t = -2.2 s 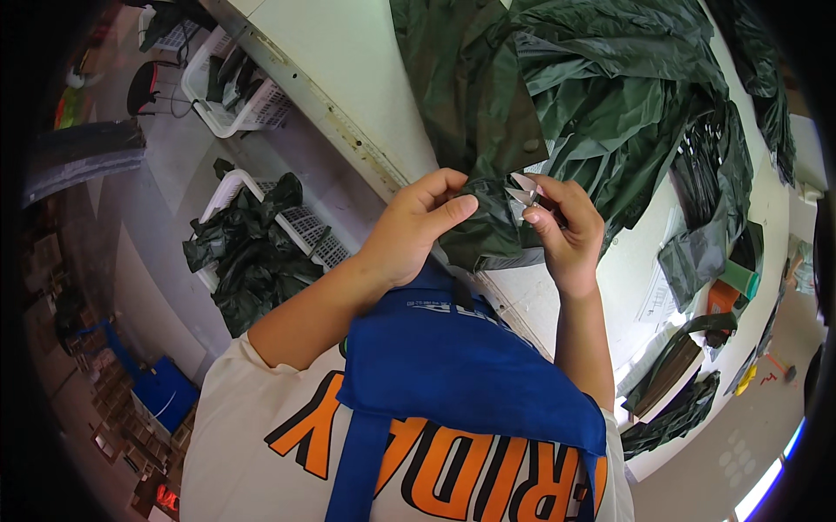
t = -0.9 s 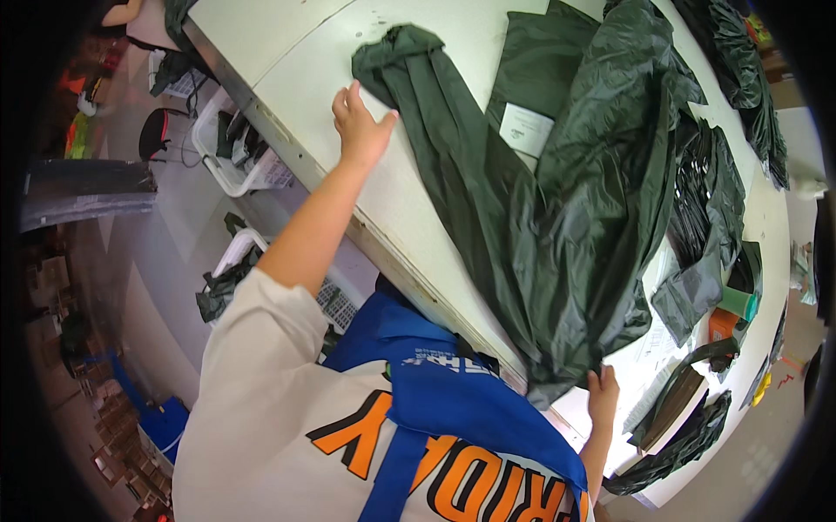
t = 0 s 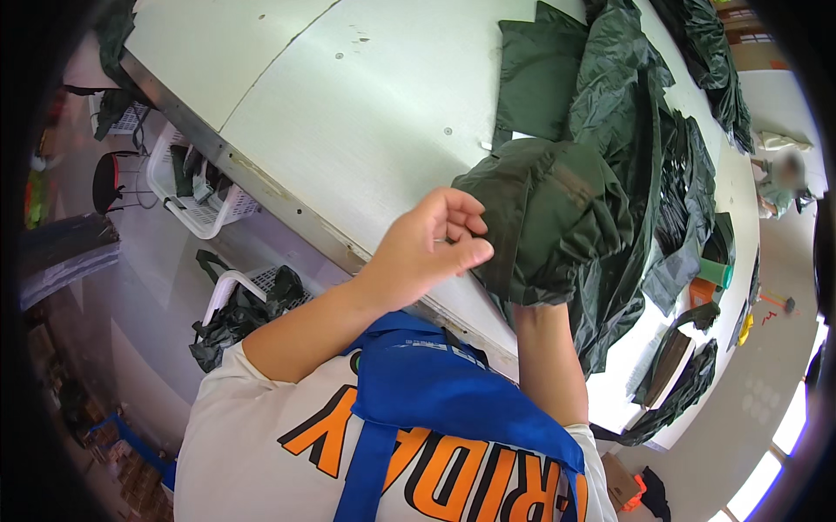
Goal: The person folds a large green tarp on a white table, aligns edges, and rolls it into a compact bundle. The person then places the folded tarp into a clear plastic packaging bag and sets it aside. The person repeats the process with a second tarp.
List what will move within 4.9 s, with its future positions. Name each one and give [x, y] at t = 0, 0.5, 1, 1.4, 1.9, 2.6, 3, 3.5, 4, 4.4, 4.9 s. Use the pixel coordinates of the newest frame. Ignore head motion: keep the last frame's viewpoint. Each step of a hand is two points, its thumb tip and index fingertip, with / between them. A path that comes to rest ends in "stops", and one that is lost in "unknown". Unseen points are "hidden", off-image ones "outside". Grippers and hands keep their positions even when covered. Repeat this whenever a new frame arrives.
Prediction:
dark green raincoat (tarp-like garment): [604, 196] [614, 224] [623, 240] [617, 249] [591, 230] [614, 240] [577, 225] [566, 228] [580, 222] [572, 215] [545, 211]
small thread snips: hidden hidden [608, 280] [509, 312] [585, 279] [584, 243] [610, 264] [631, 282] [523, 231] [494, 267] [610, 262]
left hand: [480, 246]/[477, 203] [530, 255]/[550, 247] [552, 342]/[571, 312] [354, 188]/[350, 146] [260, 179]/[261, 144] [291, 135]/[313, 111] [232, 120]/[221, 94] [501, 212]/[499, 181] [460, 295]/[462, 295] [500, 197]/[494, 177] [474, 189]/[469, 161]
right hand: [563, 212]/[533, 181] [560, 272]/[543, 240] [562, 278]/[577, 287] [492, 302]/[508, 278] [568, 269]/[568, 260] [574, 242]/[583, 226] [605, 273]/[613, 267] [622, 282]/[619, 289] [508, 231]/[527, 230] [481, 270]/[491, 270] [596, 258]/[600, 263]

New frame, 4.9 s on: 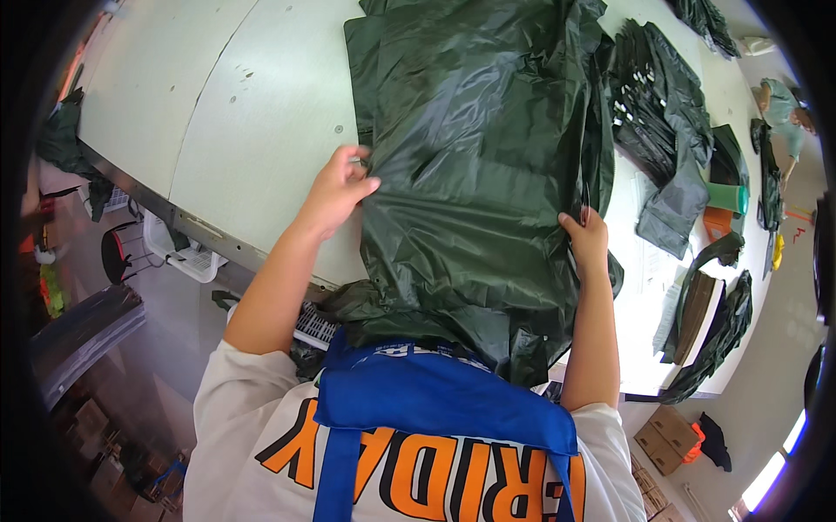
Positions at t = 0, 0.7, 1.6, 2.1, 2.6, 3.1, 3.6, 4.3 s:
dark green raincoat (tarp-like garment): [477, 176] [467, 189] [468, 190] [466, 144] [398, 167] [412, 169] [423, 182] [412, 170]
small thread snips: [584, 214] [553, 275] [631, 212] [451, 294] [510, 212] [616, 178] [521, 128] [544, 267]
left hand: [381, 179]/[371, 151] [387, 225]/[399, 226] [385, 183]/[376, 180] [538, 151]/[520, 125] [334, 141]/[354, 138] [320, 221]/[329, 202] [359, 140]/[368, 136] [321, 187]/[308, 159]
right hand: [565, 213]/[574, 217] [542, 260]/[539, 253] [623, 210]/[613, 206] [482, 288]/[474, 268] [505, 216]/[492, 211] [583, 168]/[581, 178] [528, 144]/[524, 106] [534, 227]/[532, 213]

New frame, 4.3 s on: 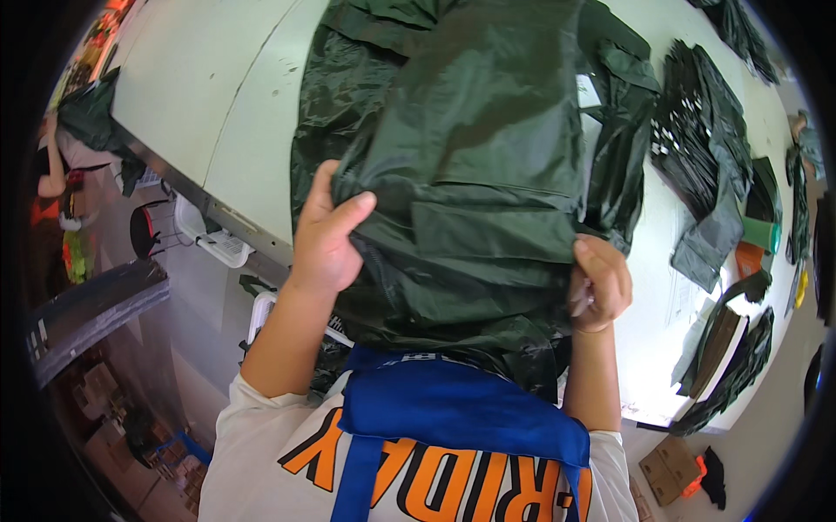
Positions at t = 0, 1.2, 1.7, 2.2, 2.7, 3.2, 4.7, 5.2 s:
dark green raincoat (tarp-like garment): [464, 189] [455, 142] [466, 198] [407, 251] [403, 244] [393, 266] [396, 281] [403, 237]
small thread snips: [583, 299] [501, 341] [646, 310] [593, 347] [578, 341] [569, 388] [597, 404] [621, 374]
left hand: [368, 197]/[355, 166] [555, 198]/[554, 158] [480, 287]/[507, 288] [480, 353]/[498, 308] [428, 339]/[445, 287] [462, 369]/[486, 334] [464, 391]/[471, 353] [454, 352]/[458, 324]
right hand: [577, 258]/[578, 244] [514, 324]/[501, 302] [628, 310]/[597, 298] [528, 350]/[533, 323] [514, 348]/[520, 327] [543, 365]/[559, 342] [533, 430]/[587, 353] [558, 336]/[588, 365]

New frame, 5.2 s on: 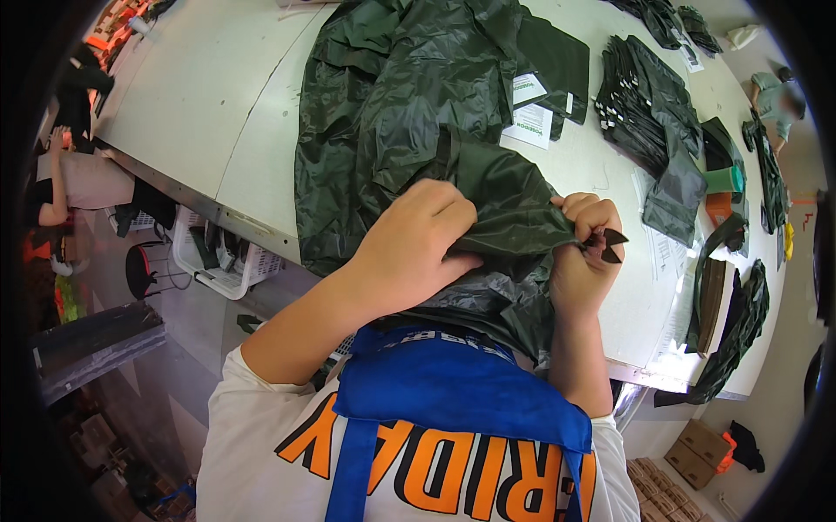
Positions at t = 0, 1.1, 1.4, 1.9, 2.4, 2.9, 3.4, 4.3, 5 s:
dark green raincoat (tarp-like garment): [418, 163] [427, 171] [461, 164] [469, 156] [453, 155] [451, 161] [432, 158] [412, 153] [496, 170]
small thread snips: [606, 245] hidden hidden hidden [607, 223] [408, 269] [419, 280] [642, 172] hidden
left hand: [466, 263]/[465, 223] [324, 173]/[300, 136] [326, 196]/[320, 170] [362, 191]/[350, 144] [414, 290]/[427, 266] [315, 171]/[308, 163] [310, 169]/[323, 157] [311, 163]/[289, 109] [435, 112]/[464, 93]
right hand: [546, 233]/[575, 239] [556, 271]/[573, 279] [695, 247]/[695, 265] [521, 271]/[516, 267] [587, 217]/[575, 219] [407, 266]/[393, 257] [416, 276]/[402, 268] [663, 160]/[649, 150] [764, 202]/[757, 171]

